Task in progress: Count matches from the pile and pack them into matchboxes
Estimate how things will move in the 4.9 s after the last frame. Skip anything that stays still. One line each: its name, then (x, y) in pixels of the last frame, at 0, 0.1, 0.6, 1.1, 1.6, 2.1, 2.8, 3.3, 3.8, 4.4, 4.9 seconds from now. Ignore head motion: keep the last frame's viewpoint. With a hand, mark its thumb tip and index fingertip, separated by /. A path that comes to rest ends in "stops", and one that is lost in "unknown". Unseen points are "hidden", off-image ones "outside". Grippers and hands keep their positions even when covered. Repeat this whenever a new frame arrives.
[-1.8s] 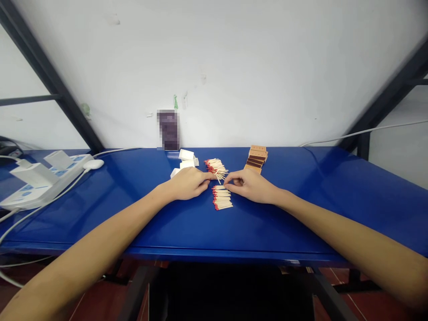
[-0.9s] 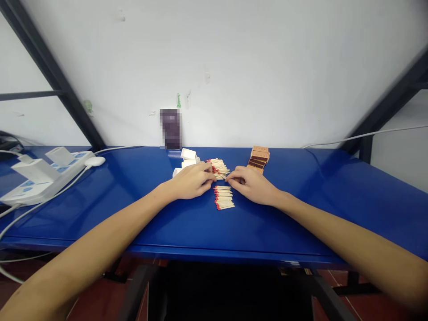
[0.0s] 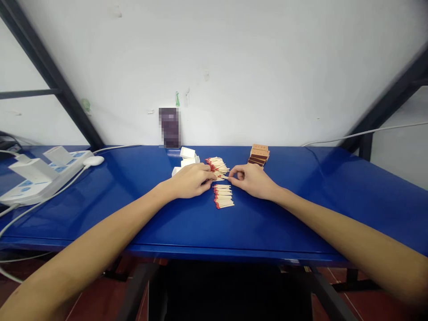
white matchbox tray: (177, 171) (177, 171) (177, 171) (177, 171) (177, 171) (177, 171) (177, 171) (177, 171) (177, 171) (182, 174) (191, 170)
left hand: (212, 181)/(216, 181) (212, 181)/(215, 182) (211, 182)/(215, 182) (213, 182)/(215, 183) (207, 179)/(216, 181) (211, 182)/(214, 183) (211, 182)/(216, 184) (212, 182)/(218, 183) (212, 183)/(217, 184) (187, 167)/(189, 165) (197, 179)/(199, 169)
right hand: (231, 178)/(230, 182) (231, 179)/(231, 182) (232, 179)/(233, 181) (231, 179)/(235, 182) (231, 179)/(234, 181) (228, 185)/(230, 188) (231, 183)/(232, 185) (229, 183)/(225, 187) (222, 201)/(217, 183) (222, 205)/(216, 192) (224, 197)/(220, 193)

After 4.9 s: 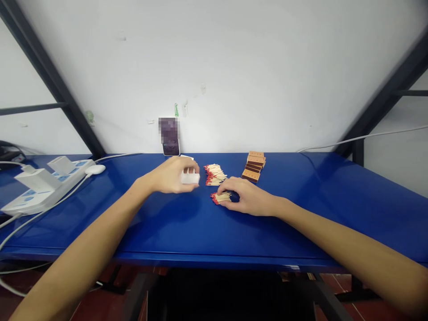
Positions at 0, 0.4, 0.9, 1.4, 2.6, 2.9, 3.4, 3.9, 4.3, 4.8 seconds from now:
bunch of red-tipped matches: (221, 198) (223, 195) (226, 191) (225, 191) (224, 192) (225, 193) (225, 206) (226, 206) (225, 207) (224, 210)
white matchbox tray: (190, 177) (222, 210) (221, 209) (221, 209) (223, 210) stops
left hand: (196, 186)/(198, 176) (233, 222)/(226, 208) (216, 191)/(217, 190) (223, 197)/(222, 189) (225, 222)/(213, 198) (224, 220)/(214, 194) (222, 221)/(218, 201) stops
right hand: (222, 203)/(218, 199) (225, 198)/(225, 196) (221, 195)/(219, 192) (221, 195)/(221, 194) (225, 190)/(225, 193) (225, 197)/(226, 198) (225, 210)/(224, 213) (228, 209)/(227, 211) (223, 213)/(223, 214) (227, 203)/(223, 207)

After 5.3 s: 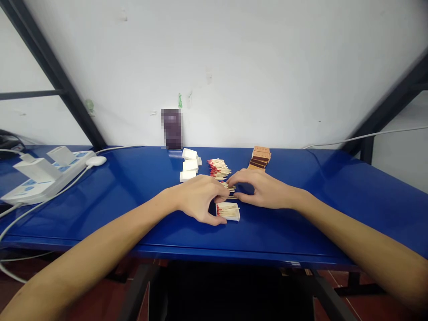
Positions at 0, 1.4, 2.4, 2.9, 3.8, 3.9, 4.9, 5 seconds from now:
bunch of red-tipped matches: (228, 211) (226, 211) (230, 202) (226, 202) stops
white matchbox tray: (228, 212) (225, 212) (230, 205) (228, 204) stops
left hand: (224, 223)/(214, 205) (227, 227)/(216, 199) (228, 213)/(217, 195) (228, 211)/(217, 195) (225, 210)/(217, 195) (224, 212)/(223, 194) (227, 216)/(218, 196) (227, 215)/(220, 193)
right hand: (236, 195)/(229, 191) (230, 187)/(224, 188) (230, 202)/(225, 205) (230, 200)/(225, 205) (230, 191)/(224, 196) (235, 185)/(229, 189) (231, 187)/(225, 191) (231, 187)/(224, 191)

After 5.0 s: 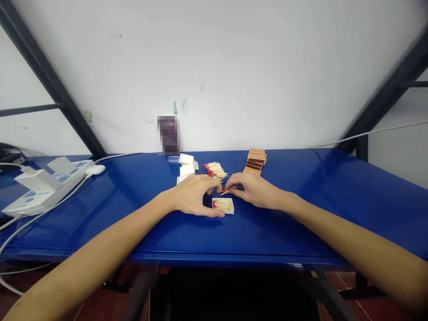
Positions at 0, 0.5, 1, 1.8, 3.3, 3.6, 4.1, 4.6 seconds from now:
left hand: (225, 218)/(218, 197) (222, 218)/(215, 200) (223, 216)/(215, 199) (224, 215)/(215, 200) (227, 212)/(215, 199) (227, 212)/(215, 199) (227, 216)/(218, 198) (224, 213)/(233, 203)
right hand: (229, 190)/(223, 195) (228, 189)/(221, 194) (228, 189)/(223, 194) (234, 189)/(223, 193) (225, 198)/(220, 202) (224, 200)/(219, 204) (233, 189)/(227, 188) (234, 191)/(235, 194)

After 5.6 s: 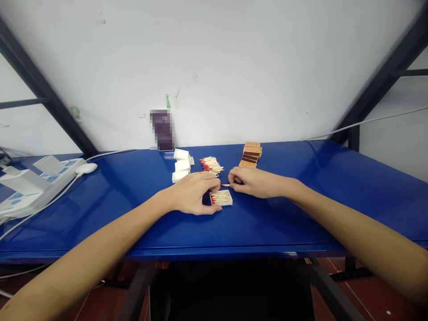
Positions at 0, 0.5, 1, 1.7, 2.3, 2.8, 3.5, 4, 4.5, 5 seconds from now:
bunch of red-tipped matches: (221, 198) (222, 198) (218, 197) (221, 198) (223, 198) (223, 197) (220, 196) (218, 190) stops
white matchbox tray: (221, 199) (222, 199) (222, 200) (223, 200) (224, 200) (223, 198) (220, 197) (218, 191) stops
brown matchbox sleeve: (247, 165) (247, 165) (247, 165) (247, 165) (247, 165) (245, 166) (234, 174) (236, 183) (236, 186) (232, 186)
left hand: (221, 210)/(212, 196) (221, 210)/(211, 198) (220, 206)/(211, 193) (212, 194)/(210, 194) (217, 191)/(211, 194) (221, 196)/(221, 190) (220, 204)/(220, 192) (218, 197)/(219, 188) (218, 198)/(215, 189) (221, 196)/(219, 188)
right hand: (233, 186)/(235, 188) (235, 189)/(236, 190) (223, 200)/(226, 199) (227, 196)/(229, 197) (228, 204)/(223, 195) (241, 165)/(243, 165) (236, 180)/(235, 176) (234, 193)/(223, 178) (235, 195)/(229, 186) (226, 195)/(224, 186)

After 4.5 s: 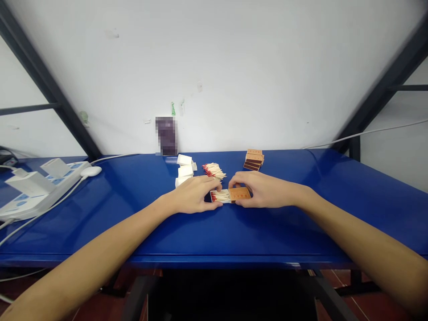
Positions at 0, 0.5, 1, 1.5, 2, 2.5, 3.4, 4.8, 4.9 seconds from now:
brown matchbox sleeve: (239, 193) (235, 193) (229, 197) (227, 149) (216, 151) stops
white matchbox tray: (182, 181) (182, 181) (182, 181) (185, 179) (183, 182) (210, 202) (217, 201) stops
left hand: (221, 204)/(218, 195) (224, 203)/(221, 194) (223, 207)/(235, 189) (194, 176)/(190, 176) (187, 192)/(184, 180) (219, 208)/(212, 209) (201, 180)/(202, 183) (203, 187)/(215, 187) (203, 187)/(214, 186)
right hand: (238, 202)/(232, 193) (229, 202)/(226, 193) (226, 205)/(218, 194) (222, 153)/(219, 146) (220, 154)/(217, 154) (226, 187)/(220, 186) (225, 189)/(212, 185) stops

